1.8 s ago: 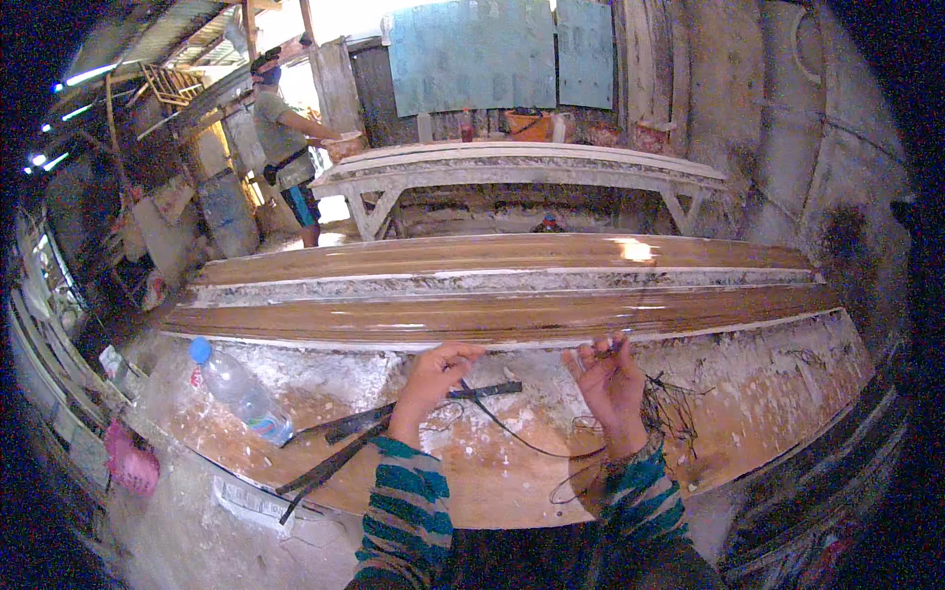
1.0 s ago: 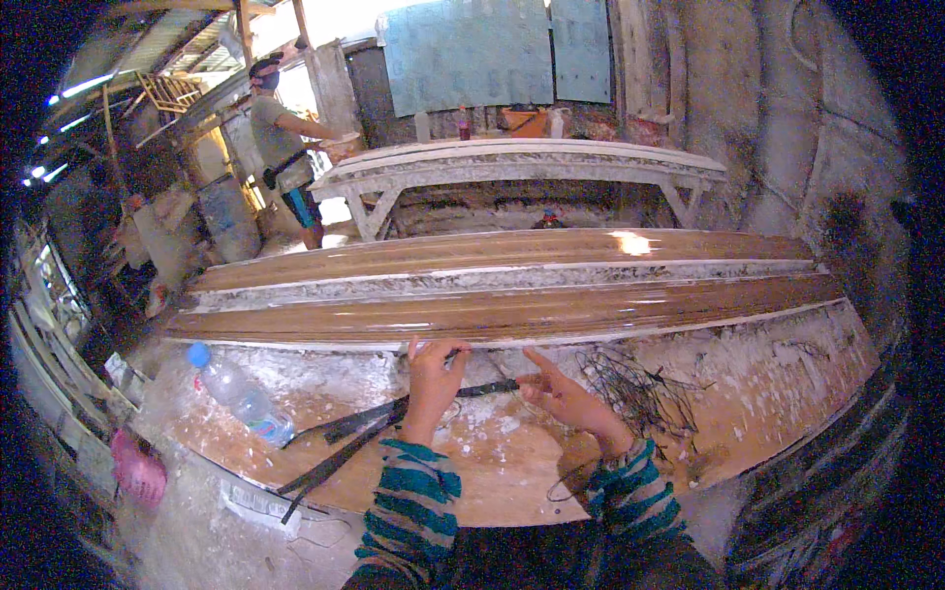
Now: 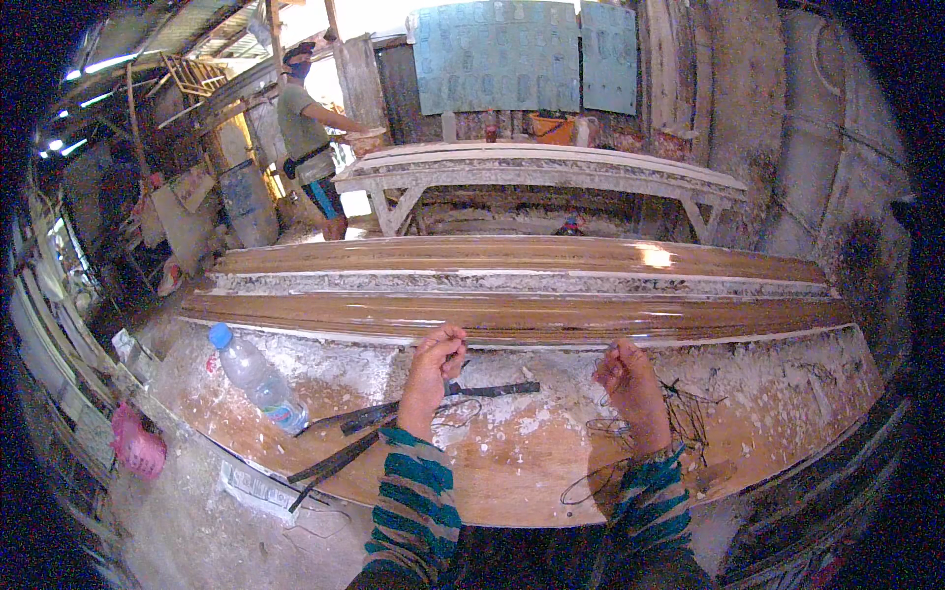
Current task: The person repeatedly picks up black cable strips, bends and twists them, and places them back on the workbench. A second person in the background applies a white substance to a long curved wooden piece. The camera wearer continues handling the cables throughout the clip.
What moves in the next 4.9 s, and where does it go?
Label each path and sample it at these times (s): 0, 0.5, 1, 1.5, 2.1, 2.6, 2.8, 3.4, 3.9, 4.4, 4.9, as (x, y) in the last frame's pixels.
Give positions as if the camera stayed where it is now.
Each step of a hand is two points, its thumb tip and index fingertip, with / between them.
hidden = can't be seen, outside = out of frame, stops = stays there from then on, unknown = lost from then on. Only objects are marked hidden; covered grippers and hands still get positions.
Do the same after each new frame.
thin black cable strip: (539, 347) (564, 331) (574, 336) (553, 336) (539, 342) (541, 345) (543, 340) (525, 335) (522, 338) (518, 341) (515, 342)
left hand: (459, 343)/(462, 337) (488, 352)/(488, 349) (498, 369)/(493, 364) (543, 378)/(542, 380) (544, 377)/(544, 377) (544, 376)/(544, 373) (544, 377)/(544, 376) (537, 368)/(532, 374) stops
right hand: (624, 345)/(615, 354) (647, 338)/(637, 322) (652, 337)/(647, 316) (567, 371)/(565, 373) (552, 383)/(555, 379) (553, 381)/(557, 382) (550, 384)/(554, 384) (551, 385)/(551, 382) stops

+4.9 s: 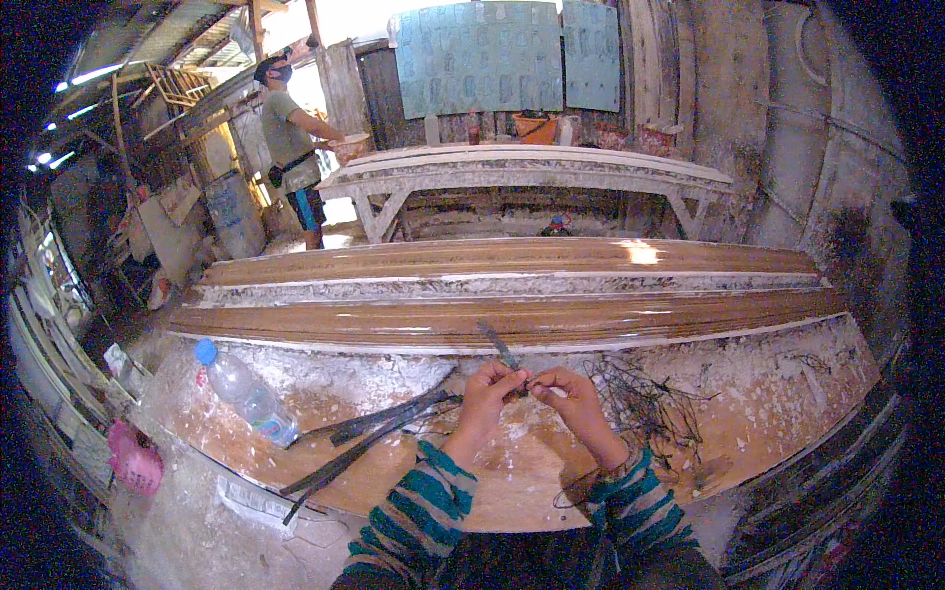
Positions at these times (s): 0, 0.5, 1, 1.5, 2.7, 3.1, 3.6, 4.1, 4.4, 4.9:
thin black cable strip: (501, 347) (511, 351) (553, 368) (566, 365) (544, 398) (542, 384) (541, 386) (549, 419) stops
left hand: (521, 373)/(515, 378) (528, 381)/(521, 376) (525, 390)/(517, 382) (528, 385)/(524, 372) (536, 386)/(525, 370) (534, 383)/(520, 357) (535, 385)/(525, 362) (529, 383)/(523, 368) (528, 379)/(525, 373) (535, 386)/(535, 377)

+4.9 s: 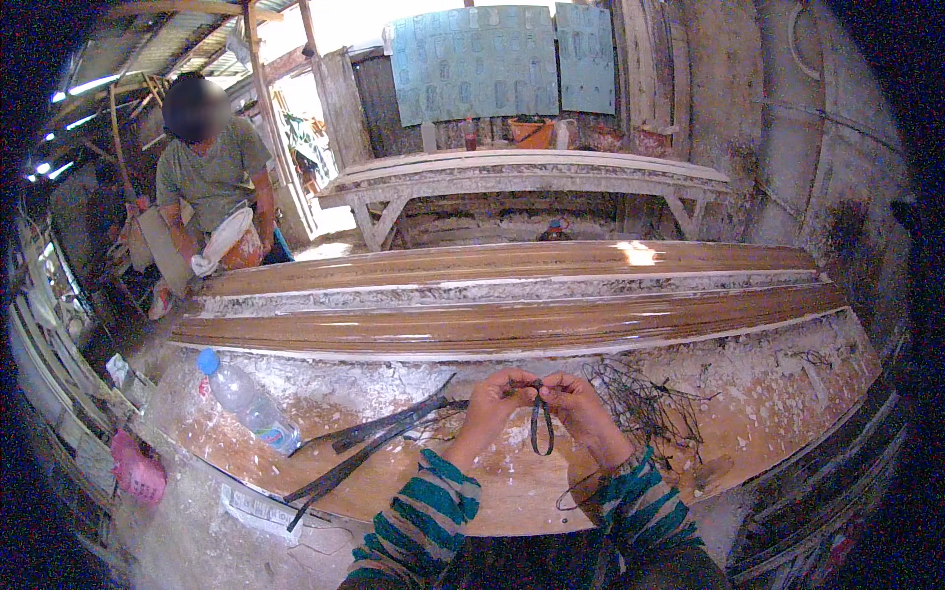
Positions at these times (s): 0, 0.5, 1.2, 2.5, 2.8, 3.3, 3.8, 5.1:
thin black cable strip: (540, 422) (544, 426) (556, 421) (559, 371) (542, 375) (543, 380) (539, 371) (541, 372)
left hand: (533, 390)/(533, 381) (533, 394)/(533, 388) (523, 382)/(519, 383) (524, 395)/(526, 371) (508, 381)/(508, 368) (527, 391)/(522, 391) (514, 383)/(509, 378) (512, 383)/(506, 384)
right hand: (543, 391)/(540, 387) (541, 395)/(542, 388) (540, 401)/(533, 392) (575, 364)/(575, 363) (571, 374)/(565, 367) (560, 386)/(562, 373) (569, 373)/(566, 364) (564, 372)/(568, 369)

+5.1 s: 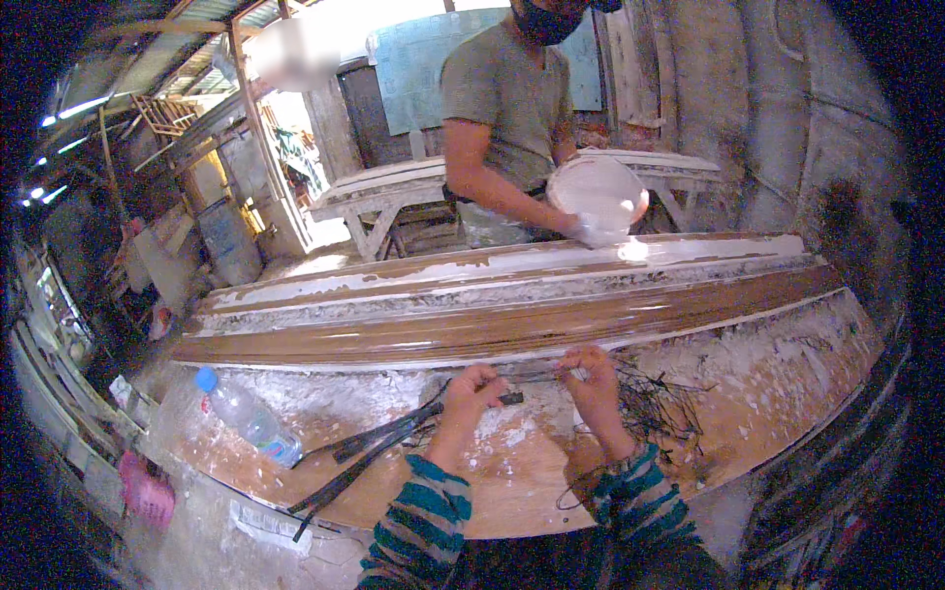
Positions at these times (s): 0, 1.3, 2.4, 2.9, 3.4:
thin black cable strip: (534, 373) (500, 383) (498, 389) (530, 395) (565, 396)
left hand: (507, 385)/(500, 387) (478, 373)/(473, 376) (486, 375)/(479, 380) (517, 397)/(508, 395) (562, 436)/(549, 433)
right hand: (558, 372)/(562, 369) (532, 404)/(535, 393) (528, 420)/(528, 412) (539, 403)/(548, 401) (568, 364)/(580, 362)

